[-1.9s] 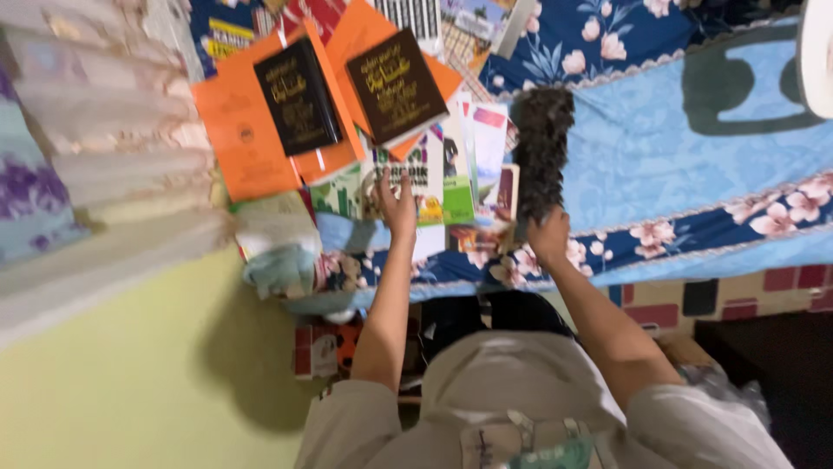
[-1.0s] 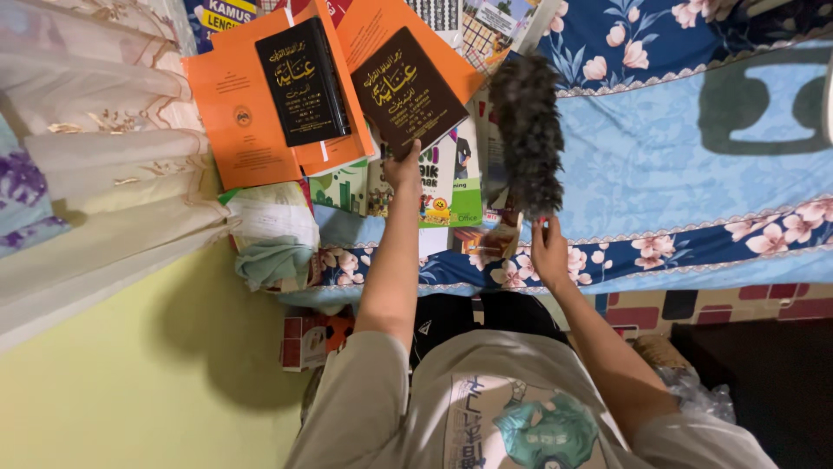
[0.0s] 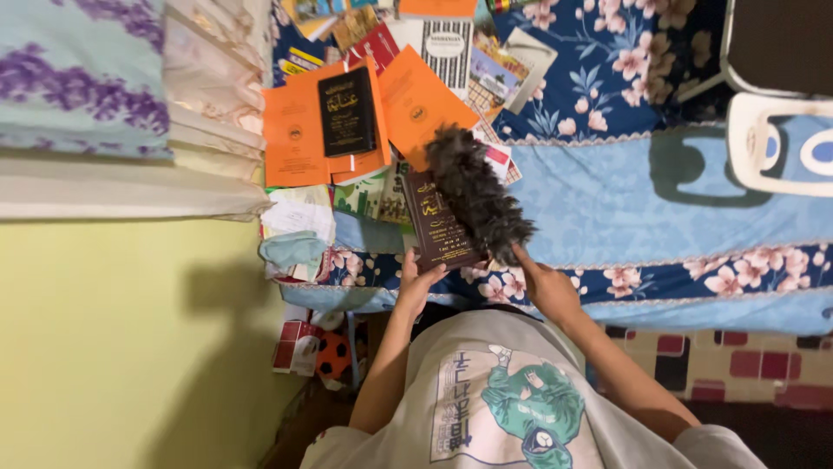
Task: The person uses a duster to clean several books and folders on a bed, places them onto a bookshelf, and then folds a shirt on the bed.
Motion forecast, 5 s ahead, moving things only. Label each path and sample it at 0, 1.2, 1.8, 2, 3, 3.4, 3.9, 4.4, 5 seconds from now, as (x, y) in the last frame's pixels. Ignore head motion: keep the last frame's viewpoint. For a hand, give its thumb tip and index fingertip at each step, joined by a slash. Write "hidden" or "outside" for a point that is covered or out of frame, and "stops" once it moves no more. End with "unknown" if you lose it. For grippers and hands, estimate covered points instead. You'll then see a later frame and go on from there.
dark feather duster: (479, 198) (440, 241) (491, 185) (445, 233) (484, 134) (494, 144) (491, 188) (448, 257) (478, 212)
brown hardcover book with gold lettering: (440, 221) (451, 195) (444, 221) (459, 197) (488, 232) (483, 266) (460, 265) (415, 286) (421, 263)
left hand: (442, 268)/(429, 249) (441, 269)/(419, 231) (455, 270)/(431, 237) (456, 273)/(431, 235) (477, 297)/(460, 262) (466, 293)/(454, 259) (461, 275)/(449, 263) (428, 269)/(410, 265) (427, 271)/(412, 266)
right hand: (525, 274)/(514, 243) (526, 313)/(502, 281) (554, 274)/(538, 237) (541, 302)/(513, 268) (529, 239)/(520, 222) (523, 269)/(514, 246) (557, 274)/(553, 248) (555, 299)/(536, 283) (567, 282)/(549, 264)

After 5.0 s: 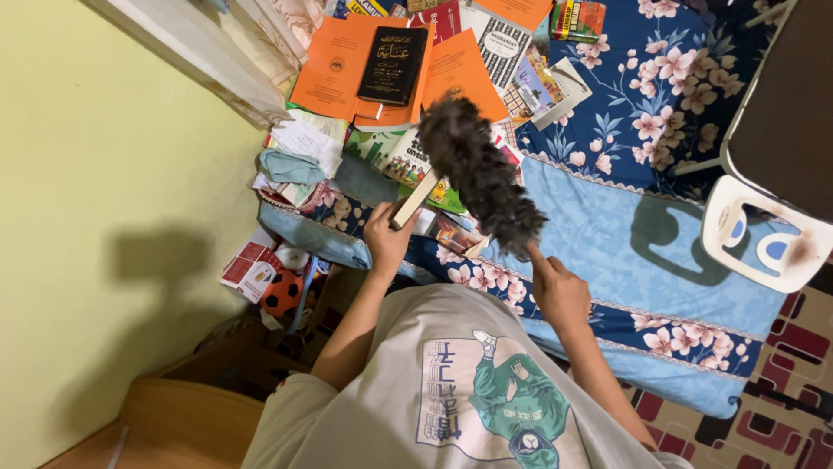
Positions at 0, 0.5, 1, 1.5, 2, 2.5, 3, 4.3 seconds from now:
dark feather duster: (482, 179) (464, 176) (414, 198) (531, 125) (532, 109) (419, 158) (436, 190) (518, 209)
brown hardcover book with gold lettering: (416, 198) (414, 204) (427, 164) (443, 205) (465, 204) (463, 212) (427, 165) (441, 198)
left hand: (417, 211)/(406, 200) (401, 197)/(397, 196) (385, 187)/(375, 173) (405, 209)/(399, 187) (427, 190)/(406, 186) (433, 207)/(418, 184) (410, 203)/(376, 163) (432, 225)/(412, 193)
right hand: (535, 268)/(526, 245) (518, 269)/(512, 247) (495, 274)/(486, 249) (506, 231)/(516, 202) (480, 238)/(487, 216) (473, 278)/(477, 235) (503, 278)/(496, 251) (508, 273)/(517, 243)

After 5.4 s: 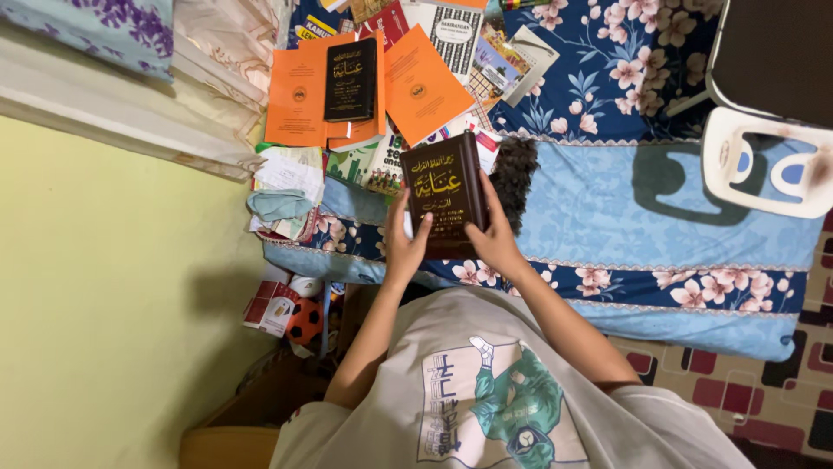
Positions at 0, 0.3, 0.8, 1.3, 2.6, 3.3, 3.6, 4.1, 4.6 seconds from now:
brown hardcover book with gold lettering: (445, 195) (421, 214) (345, 261) (253, 334) outside outside outside outside outside
left hand: (430, 215)/(405, 188) (410, 242)/(376, 208) (333, 298)/(302, 273) (233, 385)/(196, 375) outside outside outside outside outside
right hand: (470, 224)/(484, 169) (452, 238)/(455, 182) (358, 293)/(362, 223) (267, 358)/(238, 300) outside outside outside outside outside

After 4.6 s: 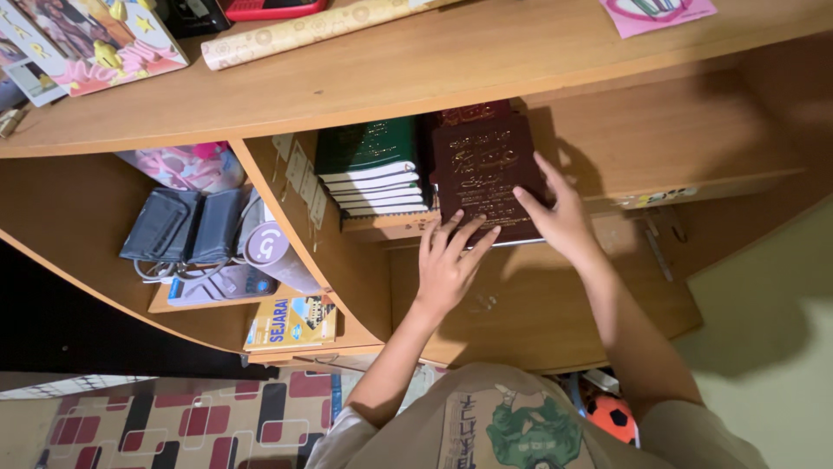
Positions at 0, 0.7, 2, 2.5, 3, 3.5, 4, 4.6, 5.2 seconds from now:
brown hardcover book with gold lettering: (489, 180) (481, 152) (477, 135) (462, 246) stops
left hand: (478, 253)/(495, 228) (473, 212)/(475, 183) (483, 196)/(462, 153) (530, 294)/(540, 270) (582, 369)/(597, 359) (623, 465)/(642, 463) outside outside outside
right hand: (516, 196)/(530, 155) (498, 207)/(495, 169) (484, 178)/(491, 137) (566, 251)/(592, 220) (675, 434)/(710, 427) outside outside outside outside

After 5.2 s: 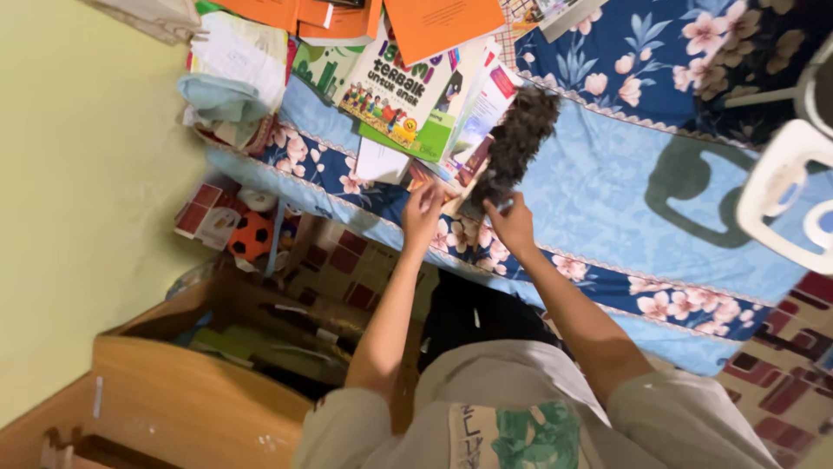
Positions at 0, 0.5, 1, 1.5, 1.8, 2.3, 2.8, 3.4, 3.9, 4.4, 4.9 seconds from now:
dark feather duster: (513, 151) (515, 159) (529, 141) (446, 231) (409, 247) (387, 268) (402, 336) (397, 294) (384, 319) (383, 352) (399, 357)
orange softcover book: (440, 22) (438, 12) (452, 38) (455, 208) (387, 278) (380, 323) (383, 308) (382, 324) (376, 330) (373, 326) (382, 328)
left hand: (441, 188)/(435, 179) (411, 57)/(407, 61) (428, 110)/(420, 101) (421, 271)/(417, 252) (377, 329)/(374, 303) (365, 364)/(360, 328) (364, 358)/(364, 338) (367, 368)/(362, 341) (366, 373)/(360, 342) (367, 368)/(364, 346) (346, 374)/(344, 345)
right hand: (485, 206)/(505, 201) (480, 219)/(496, 205) (528, 206)/(534, 200) (521, 309)/(518, 288) (502, 313)/(497, 295) (516, 339)/(496, 316) (538, 363)/(504, 347) (529, 354)/(499, 332) (520, 367)/(490, 346) (516, 385)/(484, 367) (528, 359)/(493, 348)

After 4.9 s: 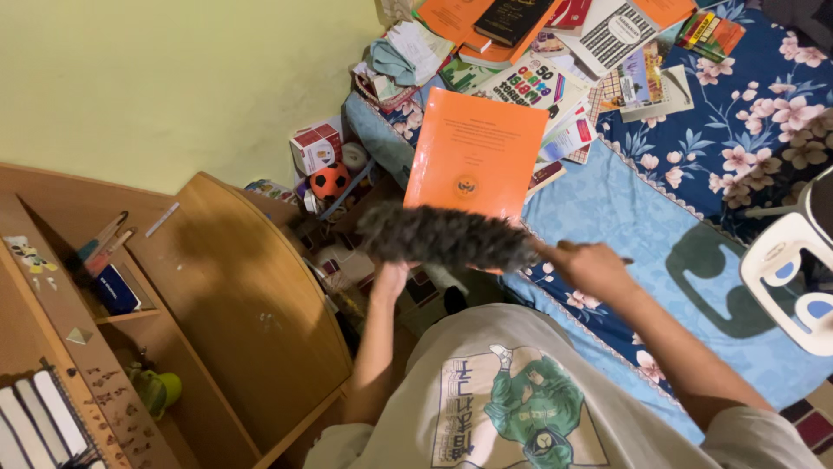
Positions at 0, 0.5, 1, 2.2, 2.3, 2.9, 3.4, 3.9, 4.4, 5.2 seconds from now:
dark feather duster: (449, 238) (445, 256) (449, 239) (520, 81) (498, 101) (441, 159) (477, 175) (487, 182) (474, 195) (599, 213)
orange softcover book: (472, 169) (465, 177) (461, 170) (496, 198) (485, 195) (433, 216) (409, 192) (432, 198) (422, 226) (477, 238)
left hand: (401, 238)/(406, 223) (390, 245)/(394, 230) (401, 253)/(386, 223) (450, 245)/(425, 218) (449, 232)/(431, 210) (439, 240)/(430, 224) (423, 240)/(415, 222) (428, 242)/(424, 231) (418, 243)/(416, 224) (471, 259)/(468, 239)
right hand: (555, 261)/(533, 240) (557, 271)/(533, 251) (559, 266)/(536, 244) (499, 224)/(499, 212) (491, 235)/(493, 220) (483, 269)/(483, 230) (514, 264)/(509, 233) (528, 259)/(520, 230) (551, 273)/(535, 245) (563, 264)/(590, 240)

